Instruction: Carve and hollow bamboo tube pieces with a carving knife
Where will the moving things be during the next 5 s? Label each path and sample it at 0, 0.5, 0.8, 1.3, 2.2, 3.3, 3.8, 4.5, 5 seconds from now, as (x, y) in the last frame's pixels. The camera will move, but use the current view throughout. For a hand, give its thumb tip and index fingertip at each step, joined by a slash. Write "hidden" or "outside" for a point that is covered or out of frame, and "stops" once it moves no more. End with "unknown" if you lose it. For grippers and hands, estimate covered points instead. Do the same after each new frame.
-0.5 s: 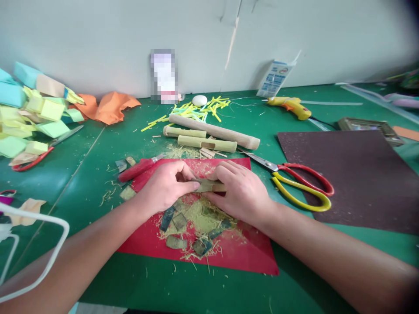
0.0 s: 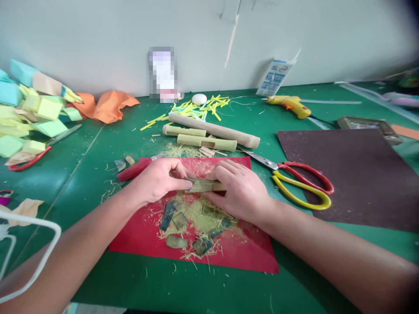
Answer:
small gray sandpaper scrap: (190, 181) (195, 179) (189, 180) (181, 165) (186, 173) (197, 178) (194, 178) stops
left hand: (198, 185)/(186, 181) (197, 184)/(186, 180) (197, 183)/(186, 181) (185, 167)/(183, 162) (189, 173)/(183, 175) (200, 181)/(187, 180) (199, 180)/(187, 180) (185, 179)/(190, 179) (187, 183)/(191, 182)
right hand: (208, 189)/(217, 185) (207, 189)/(216, 186) (208, 189)/(216, 186) (208, 188)/(209, 179) (211, 188)/(207, 176) (207, 189)/(210, 181) stops

